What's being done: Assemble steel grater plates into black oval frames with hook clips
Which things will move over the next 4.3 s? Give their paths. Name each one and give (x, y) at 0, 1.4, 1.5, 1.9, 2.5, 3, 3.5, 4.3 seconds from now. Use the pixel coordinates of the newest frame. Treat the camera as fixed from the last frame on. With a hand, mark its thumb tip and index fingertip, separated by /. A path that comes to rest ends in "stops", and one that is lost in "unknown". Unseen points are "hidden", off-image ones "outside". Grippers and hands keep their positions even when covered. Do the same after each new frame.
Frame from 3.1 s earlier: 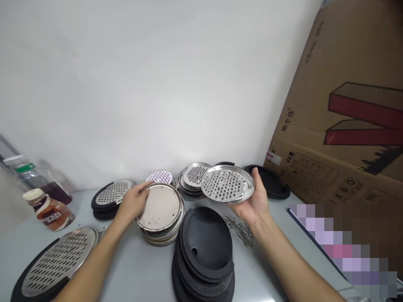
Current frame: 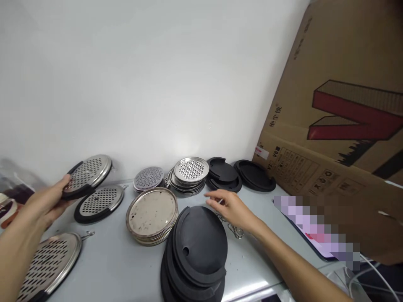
perforated steel lid: (89, 173) (208, 174) (208, 177) (209, 191) (211, 193) (213, 192) (211, 192) (206, 185)
plain steel tray: hidden (204, 176) (203, 180) (205, 193) (208, 195) (210, 195) (206, 194) (158, 178)
black oval frame: (79, 186) (223, 234) stops
left hand: (80, 169)/(80, 181) (206, 192)/(194, 163) (207, 190)/(193, 160) (214, 205)/(200, 171) (219, 206)/(199, 174) (219, 205)/(204, 171) (219, 209)/(200, 172) (142, 169)/(149, 164)
right hand: (208, 198)/(203, 195) (208, 162)/(206, 169) (205, 165)/(199, 167) (217, 168)/(198, 176) (223, 168)/(201, 174) (228, 182)/(207, 162) (219, 193)/(209, 160) (219, 174)/(212, 169)

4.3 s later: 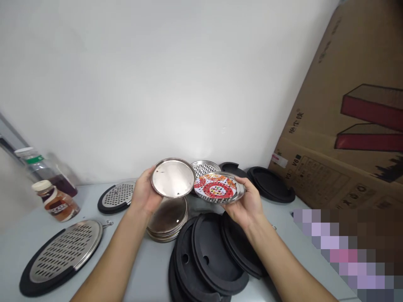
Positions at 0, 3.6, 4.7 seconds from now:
perforated steel lid: (66, 250) (207, 200) (229, 184)
black oval frame: (50, 270) hidden (231, 238)
right hand: (232, 179)/(226, 172) (222, 190)/(218, 178) (236, 165)/(213, 169)

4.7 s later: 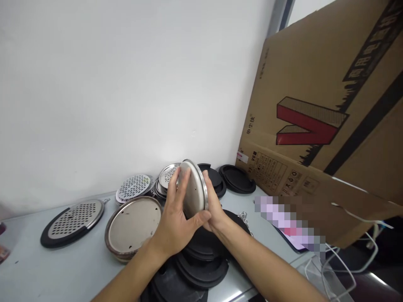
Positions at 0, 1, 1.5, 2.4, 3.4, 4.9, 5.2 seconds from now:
perforated steel lid: (196, 188) (192, 198) (205, 189) (183, 212) (179, 174) (174, 175) (174, 175)
plain steel tray: (191, 190) (168, 189) (135, 201) (129, 230) stops
thin spiked steel disc: hidden (192, 199) (205, 188) (179, 213) (133, 184) hidden (136, 183)
perforated steel lid: (76, 219) (76, 219) (76, 219) (76, 219) (76, 219) (142, 188) (221, 181)
black oval frame: (66, 232) (66, 232) (66, 232) (66, 232) (66, 232) hidden (197, 208)
left hand: (207, 207)/(188, 170) (158, 176)/(163, 167) (118, 195)/(122, 185) (196, 240)/(191, 210) (123, 180)/(119, 179) unknown
right hand: (202, 169)/(182, 175) (208, 173)/(188, 177) (225, 168)/(205, 167) (199, 191)/(190, 188) (188, 162)/(188, 161) (167, 183)/(171, 167) (230, 170)/(228, 168)

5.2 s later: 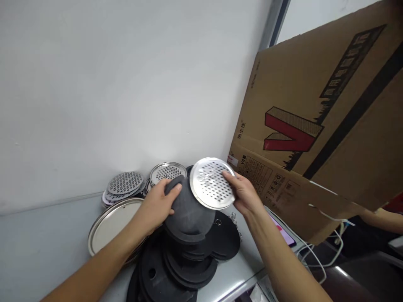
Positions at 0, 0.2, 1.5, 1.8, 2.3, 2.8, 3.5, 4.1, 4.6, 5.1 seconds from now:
perforated steel lid: (213, 183) (239, 183) (196, 193) (183, 206) (183, 200) (168, 176) stops
plain steel tray: hidden hidden (192, 199) (174, 194) (131, 186) (125, 226) (128, 229) (141, 218) (162, 257) (162, 265)
thin spiked steel disc: hidden hidden hidden hidden (132, 185) (125, 225) (128, 227) (141, 217) (161, 252) (162, 258)
black oval frame: (189, 210) (204, 222) hidden hidden hidden (206, 232) (206, 232) hidden hidden hidden
left hand: (182, 184)/(180, 186) (190, 203)/(194, 191) (203, 217)/(198, 181) (181, 198)/(181, 177) (116, 181)/(116, 175) (120, 220)/(123, 202) (132, 242)/(135, 202) (147, 239)/(138, 197) (141, 211)/(151, 203) (147, 219)/(153, 213)
right hand: (222, 173)/(220, 170) (241, 173)/(241, 174) (212, 177)/(192, 169) (202, 178)/(182, 177) (212, 172)/(195, 175) (182, 165)/(181, 161) (195, 170)/(196, 167) (159, 190)/(158, 178) (180, 210)/(175, 194) (178, 212)/(171, 201)

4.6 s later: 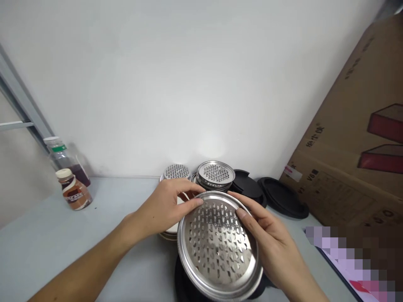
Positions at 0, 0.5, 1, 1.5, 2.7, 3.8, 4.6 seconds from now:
plain steel tray: (220, 247) (220, 254) (217, 253) (217, 241) (213, 230) (180, 208) (167, 214)
thin spiked steel disc: (219, 242) (219, 247) (216, 247) (216, 236) (212, 225) (178, 172) (175, 171)
left hand: (201, 198)/(209, 193) (205, 207)/(210, 203) (201, 206)/(208, 199) (207, 212)/(206, 184) (207, 247)/(213, 256) (180, 176)/(179, 178) (156, 202)/(159, 195)
right hand: (239, 209)/(230, 191) (237, 210)/(226, 197) (234, 210)/(224, 196) (236, 207)/(228, 193) (234, 200)/(227, 187) (197, 197)/(199, 204) (181, 207)/(188, 217)

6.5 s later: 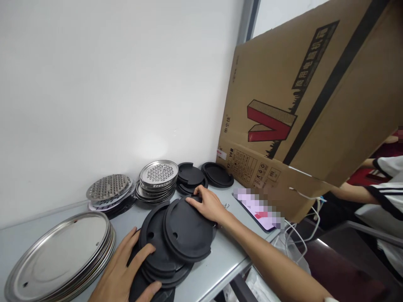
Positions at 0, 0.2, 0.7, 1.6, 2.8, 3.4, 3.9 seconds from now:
black oval frame: (188, 229) (180, 235) (180, 242) (134, 271) (134, 278) (150, 261) (217, 170)
black oval frame: (165, 264) (155, 270) hidden hidden hidden hidden hidden
metal hook clip: hidden hidden hidden (148, 217) (145, 219) (163, 190) (239, 189)
left hand: (149, 273)/(153, 245) (137, 279)/(138, 254) (183, 271)/(186, 266) (124, 242)/(140, 217) (123, 241)/(135, 216) (133, 235)/(143, 219) (220, 167)/(220, 171)
right hand: (187, 198)/(193, 195) (178, 202)/(185, 207) (180, 209)/(178, 212) (146, 220)/(137, 212) (152, 218)/(142, 219) (172, 182)/(161, 192) (243, 192)/(238, 201)

